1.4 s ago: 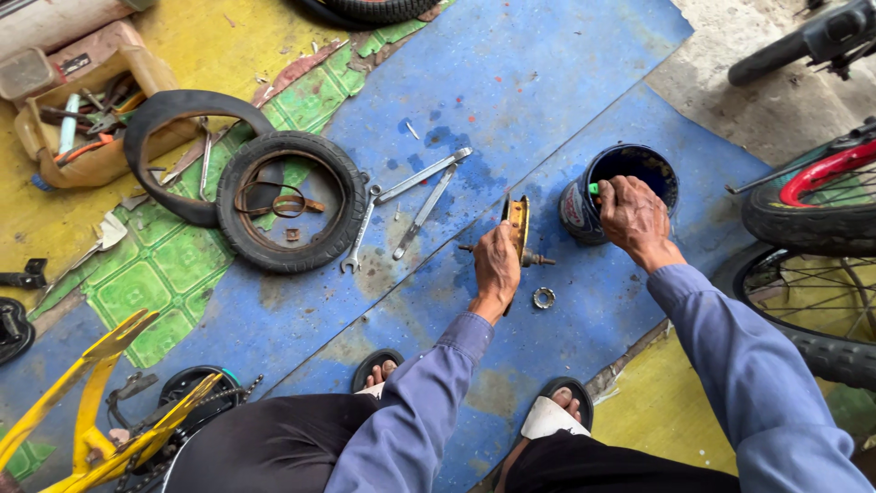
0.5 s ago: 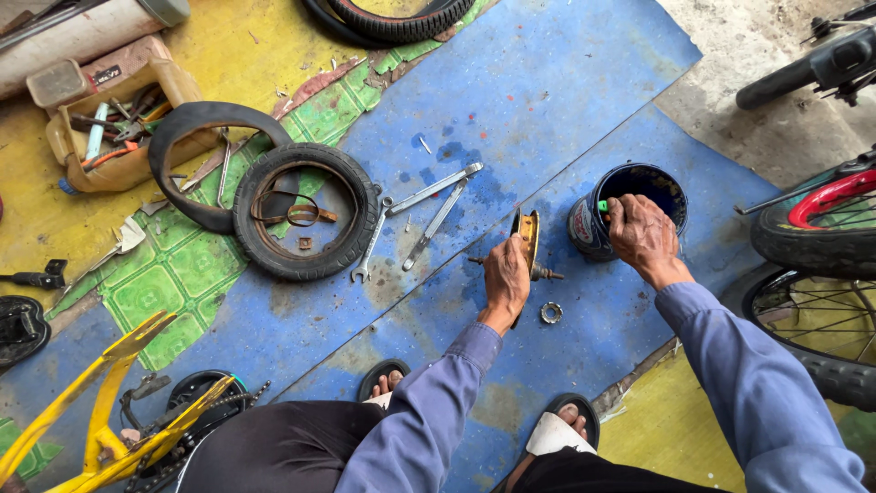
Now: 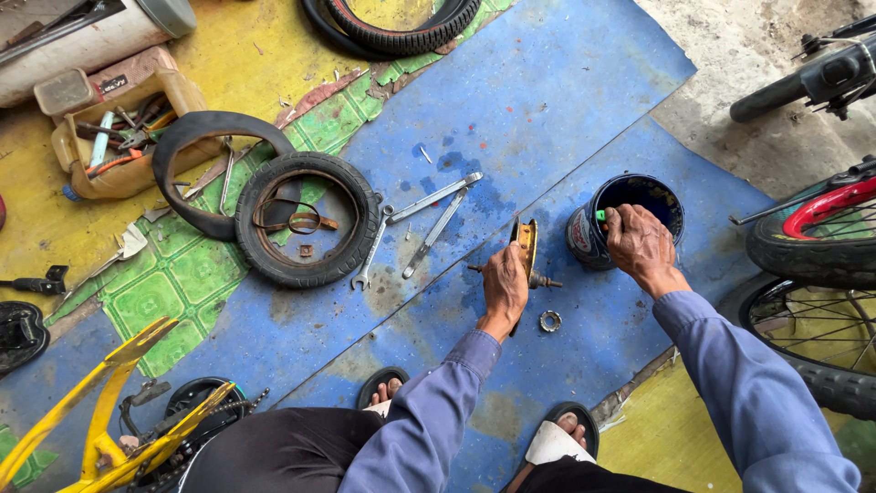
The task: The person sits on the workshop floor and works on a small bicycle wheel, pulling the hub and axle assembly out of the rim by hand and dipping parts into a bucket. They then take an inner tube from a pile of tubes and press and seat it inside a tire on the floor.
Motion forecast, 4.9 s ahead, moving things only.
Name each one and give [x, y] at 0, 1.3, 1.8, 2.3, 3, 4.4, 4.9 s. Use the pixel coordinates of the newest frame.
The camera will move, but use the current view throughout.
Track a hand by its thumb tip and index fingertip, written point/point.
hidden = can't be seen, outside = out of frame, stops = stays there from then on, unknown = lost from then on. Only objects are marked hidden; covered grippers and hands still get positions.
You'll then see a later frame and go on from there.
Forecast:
small wheel rim with hub and axle: [523, 270] [522, 269] [521, 269] [519, 269] [474, 267] [390, 252] [390, 252]
left hand: [512, 241]/[521, 264] [509, 239]/[517, 265] [510, 239]/[517, 261] [505, 237]/[519, 256] [435, 228]/[450, 236] [486, 127]/[465, 103] outside
right hand: [609, 210]/[612, 219] [609, 210]/[613, 219] [609, 210]/[613, 220] [610, 210]/[613, 220] [609, 209]/[612, 218] [490, 150]/[477, 156] [477, 68]/[500, 36]

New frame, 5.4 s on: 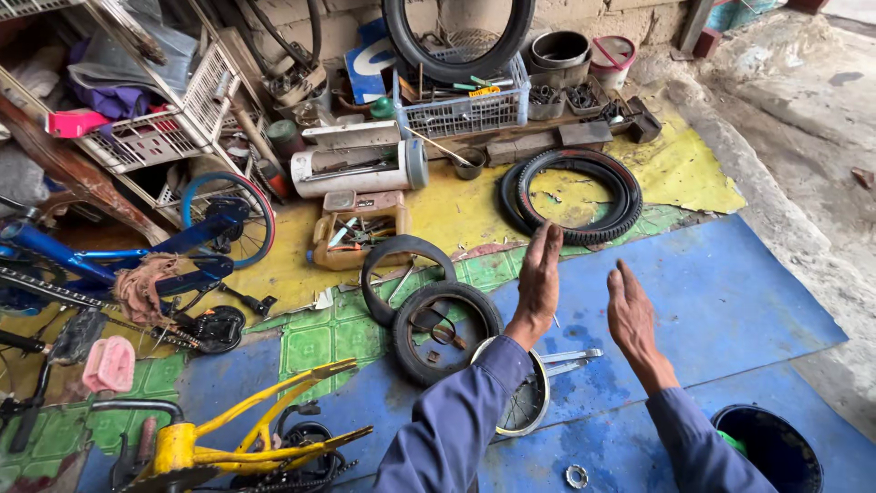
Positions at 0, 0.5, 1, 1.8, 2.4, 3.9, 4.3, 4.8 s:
bundle of wide black inner tubes: hidden hidden hidden outside outside outside outside [265, 2]
left hand: [552, 232]/[550, 220] [550, 252]/[537, 244] [559, 318]/[534, 304] [331, 4]/[340, 41] outside outside outside outside
right hand: [615, 268]/[622, 254] [638, 273]/[628, 254] [620, 321]/[607, 317] outside/[433, 18] outside outside outside outside

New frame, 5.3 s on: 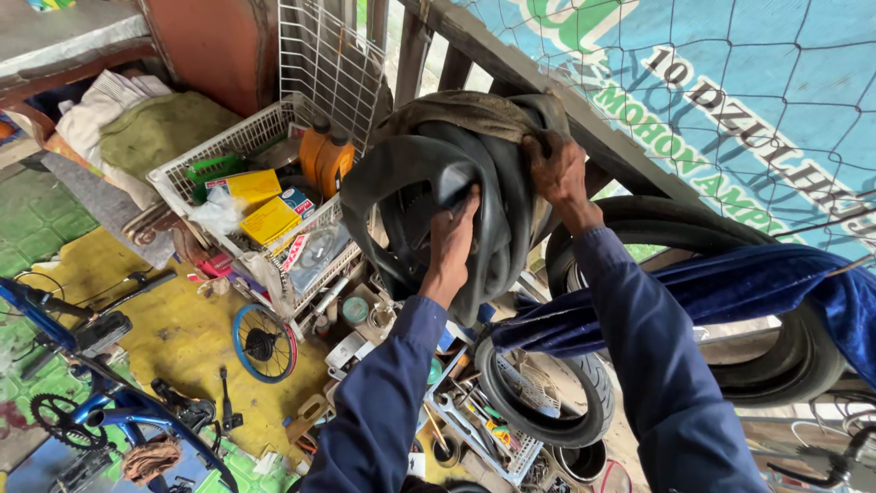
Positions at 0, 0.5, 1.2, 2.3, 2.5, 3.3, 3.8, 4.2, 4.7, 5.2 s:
bundle of wide black inner tubes: [431, 205] [447, 215] [441, 209] [383, 229] [378, 230] [403, 250] [365, 308] [373, 309] [370, 311] [366, 317]
dusty brown inner tube: [493, 116] [541, 66] [561, 119] [558, 125] [558, 125] [558, 125] [558, 125] [558, 125] hidden hidden
bunch of limp gray-black inner tubes: hidden hidden hidden [480, 212] [480, 212] [480, 212] [480, 212] [507, 186] [502, 185] [509, 175]
left hand: [475, 189]/[472, 219] [467, 190]/[475, 200] [469, 192]/[471, 191] [358, 199]/[369, 188] [350, 198]/[364, 189] [358, 214]/[384, 205] [362, 274]/[369, 264] [340, 273]/[353, 266] [341, 282]/[351, 271] [347, 283]/[355, 273]
right hand: [522, 130]/[533, 128] [583, 23]/[586, 34] [568, 86]/[575, 80] [526, 194]/[526, 189] [540, 181]/[558, 167] [436, 226]/[434, 187] [411, 321]/[401, 273] [522, 187]/[518, 180] [539, 183]/[539, 168] [495, 185]/[496, 173]

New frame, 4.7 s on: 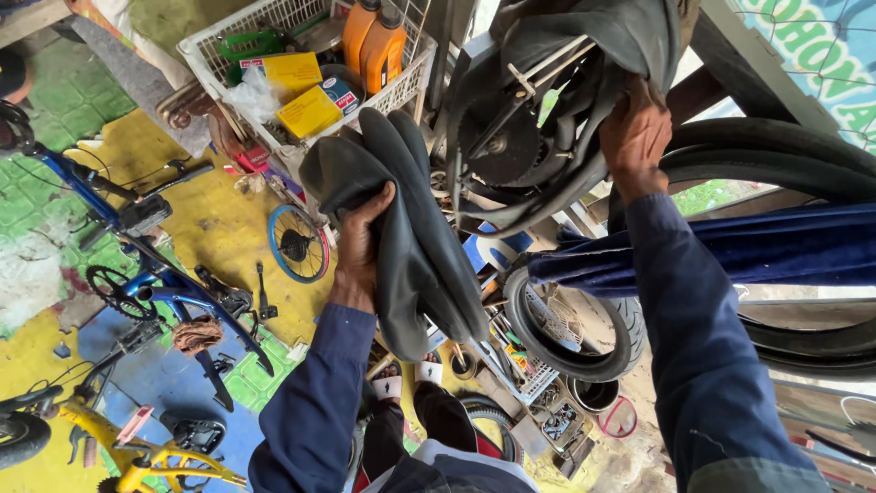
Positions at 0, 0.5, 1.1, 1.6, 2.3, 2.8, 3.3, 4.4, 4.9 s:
bundle of wide black inner tubes: [404, 226] [401, 234] [406, 234] [402, 234] [409, 244] [409, 244] [417, 231] [426, 232] [414, 237]
bunch of limp gray-black inner tubes: [589, 89] [600, 76] [594, 71] [594, 84] [598, 98] [585, 96] [587, 77] [583, 86] [611, 93]
left hand: [384, 188]/[394, 178] [390, 190]/[399, 181] [398, 199]/[408, 190] [398, 193]/[408, 184] [394, 198]/[405, 187] [400, 193]/[408, 184] [403, 190]/[412, 181] [410, 185]/[421, 177] [401, 194]/[412, 186]
right hand: [621, 97]/[626, 78] [566, 96]/[569, 81] [596, 51]/[612, 54] [633, 66]/[616, 67] [653, 57]/[660, 48] [633, 35]/[629, 6] [636, 54]/[653, 18] [615, 55]/[646, 9] unknown

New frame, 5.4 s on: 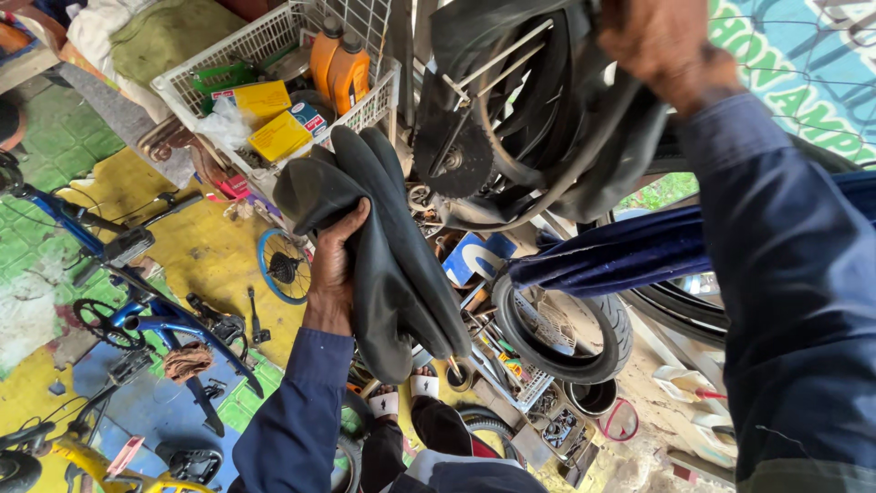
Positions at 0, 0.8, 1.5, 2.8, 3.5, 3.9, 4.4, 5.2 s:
bundle of wide black inner tubes: [381, 244] [419, 171] [506, 106] [482, 113] [405, 171] [394, 166] [401, 198] [390, 245]
bunch of limp gray-black inner tubes: [589, 103] [496, 94] stops
left hand: [361, 203]/[371, 195] [410, 114]/[434, 107] [491, 32]/[498, 31] [443, 102]/[446, 110] [381, 74]/[406, 87] [364, 76]/[400, 83] [365, 134]/[384, 132] [377, 232]/[378, 226]
right hand: [613, 15]/[622, 6] [449, 255]/[486, 114] [575, 57]/outside [524, 125]/[557, 57] [500, 134]/[523, 88] [572, 69]/[587, 28] [418, 196]/[410, 157] [573, 102]/[614, 70]

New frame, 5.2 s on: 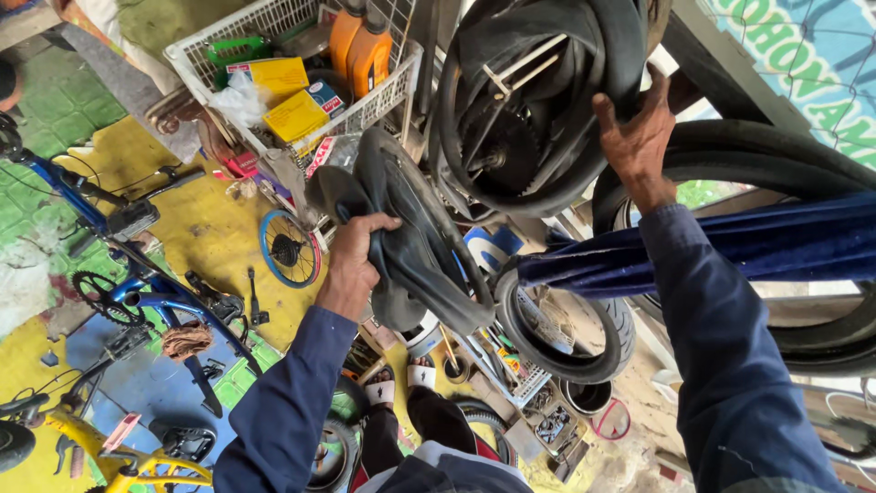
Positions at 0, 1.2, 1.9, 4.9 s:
bundle of wide black inner tubes: [404, 236] [366, 259] [376, 250] [572, 273]
small ring-shaped inner tube: [541, 116] [526, 257] [556, 261] outside
left hand: [392, 222]/[393, 216] [360, 251]/[359, 239] [370, 230]/[367, 214] [511, 305]/[509, 288]
right hand: [602, 101]/[646, 71] [551, 225]/[541, 212] [585, 223]/[582, 223] outside

